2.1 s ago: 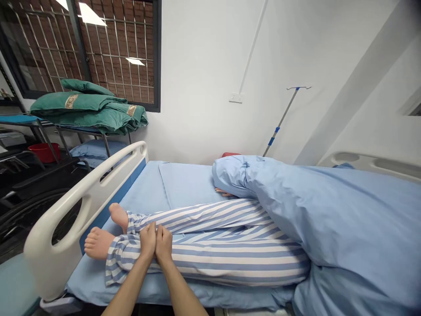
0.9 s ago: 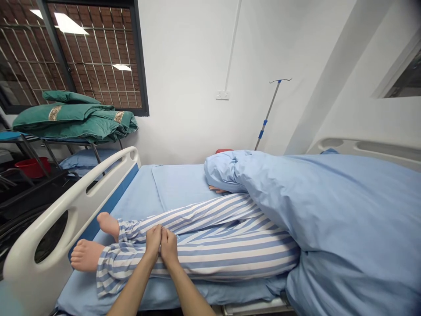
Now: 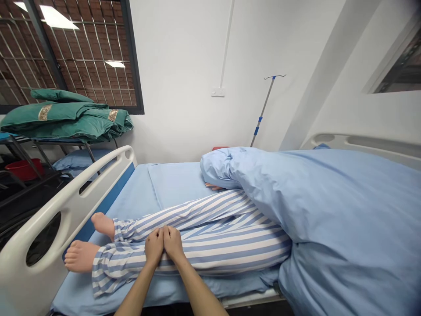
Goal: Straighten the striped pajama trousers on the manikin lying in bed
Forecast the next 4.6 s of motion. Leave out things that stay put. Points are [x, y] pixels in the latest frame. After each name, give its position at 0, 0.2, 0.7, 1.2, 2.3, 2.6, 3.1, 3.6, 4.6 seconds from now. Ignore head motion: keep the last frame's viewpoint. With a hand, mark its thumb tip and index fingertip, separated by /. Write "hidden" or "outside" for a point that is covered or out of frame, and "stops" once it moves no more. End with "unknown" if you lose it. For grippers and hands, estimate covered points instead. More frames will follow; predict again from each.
manikin's left leg in striped pajamas: [183, 255] [184, 254] [183, 255] [182, 255] [179, 256] [181, 256] [182, 255] [184, 256] [195, 252]
left hand: [162, 228]/[163, 237] [164, 221]/[165, 231] [171, 226]/[175, 235] [177, 228]/[180, 235] [191, 231]/[192, 237] [194, 220]/[199, 233] [199, 228]/[201, 230] [208, 218]/[214, 231] [222, 215]/[226, 228]
right hand: [167, 225]/[162, 237] [170, 223]/[165, 235] [175, 222]/[170, 233] [182, 225]/[177, 234] [197, 225]/[194, 236] [202, 223]/[200, 234] [204, 224]/[202, 235] [217, 221]/[215, 232] [232, 220]/[229, 231]

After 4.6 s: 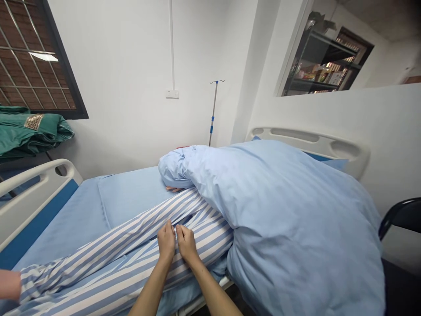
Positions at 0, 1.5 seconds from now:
manikin's left leg in striped pajamas: [135, 279] [126, 286]
left hand: [169, 222]/[174, 236] [187, 224]/[194, 230]
right hand: [178, 226]/[177, 238] [192, 217]/[195, 226]

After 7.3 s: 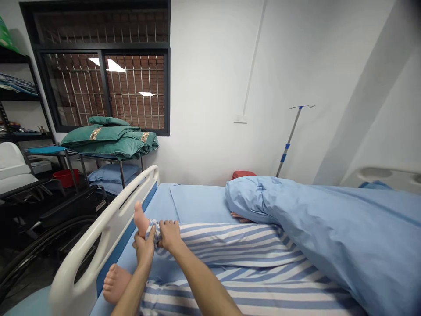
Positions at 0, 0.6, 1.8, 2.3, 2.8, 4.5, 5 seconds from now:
manikin's left leg in striped pajamas: [227, 298] [227, 298] [227, 298] [235, 308] outside outside [281, 300]
manikin's right leg in striped pajamas: [224, 243] [252, 217] [209, 241] [218, 272] stops
right hand: [160, 243]/[161, 227] [189, 186]/[195, 170] [156, 260]/[157, 244] outside/[140, 280] [130, 306]/[138, 268] outside/[133, 291] [172, 225]/[177, 197]

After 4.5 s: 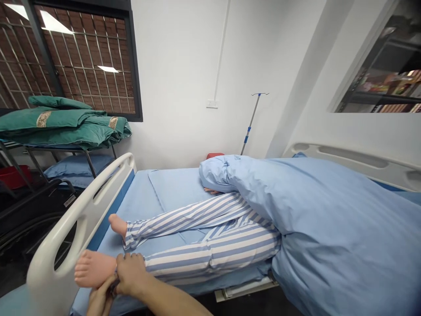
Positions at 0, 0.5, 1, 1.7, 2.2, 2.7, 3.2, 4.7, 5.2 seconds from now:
manikin's left leg in striped pajamas: [201, 258] [223, 226] [208, 239] [199, 257] [207, 230] [211, 227] [196, 249] [187, 260] [195, 259]
left hand: [118, 252]/[118, 245] [154, 183]/[139, 172] [125, 226]/[119, 218] [123, 269]/[121, 266] [131, 212]/[124, 199] unknown
right hand: [115, 292]/[120, 261] [145, 194]/[149, 172] [114, 239]/[124, 216] [120, 282]/[124, 257] [125, 223]/[132, 202] [130, 211]/[137, 188] [116, 267]/[120, 245] [185, 250]/[188, 238] [188, 248]/[191, 242]

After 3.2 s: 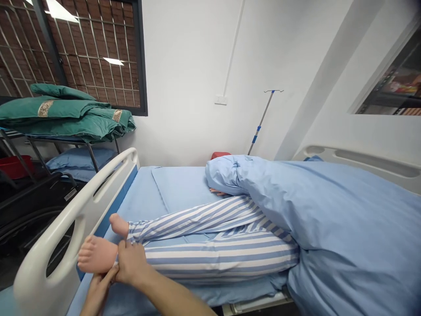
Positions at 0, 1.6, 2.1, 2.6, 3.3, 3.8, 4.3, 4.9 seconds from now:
manikin's left leg in striped pajamas: [205, 261] [194, 272] [204, 272] [219, 253] stops
manikin's right leg in striped pajamas: [194, 219] [194, 219] [194, 219] [194, 219] [194, 220] [196, 207] [206, 191] [211, 185]
left hand: [119, 256]/[118, 252] [122, 272]/[119, 274] [98, 246]/[108, 246] [144, 253]/[126, 249] [151, 232]/[151, 220] [154, 212]/[153, 203] [171, 220]/[169, 211] [183, 218]/[180, 209]
right hand: [114, 276]/[120, 250] [192, 260]/[194, 245] [196, 258]/[198, 250] unknown

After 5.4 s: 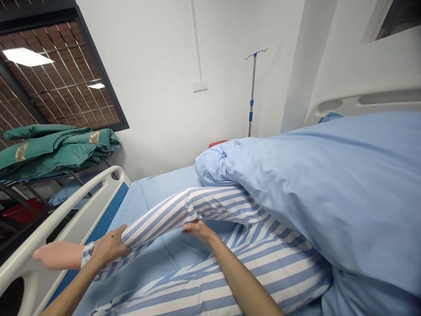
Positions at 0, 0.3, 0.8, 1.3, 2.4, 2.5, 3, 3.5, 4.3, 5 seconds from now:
manikin's right leg in striped pajamas: [187, 205] [182, 216] [188, 207] [196, 196] [187, 214] [185, 214] [191, 202] [200, 188] [188, 212] [188, 216]
left hand: [125, 246]/[128, 228] [114, 239]/[121, 222] [123, 244]/[126, 224] [162, 243]/[158, 232] unknown
right hand: [185, 227]/[182, 221] [177, 239]/[176, 236] [179, 230]/[176, 225] [187, 220]/[186, 206] [181, 230]/[179, 231] [180, 231]/[178, 233] [185, 223]/[181, 222] [190, 216]/[188, 201] [176, 223]/[174, 224] [173, 225]/[173, 225]

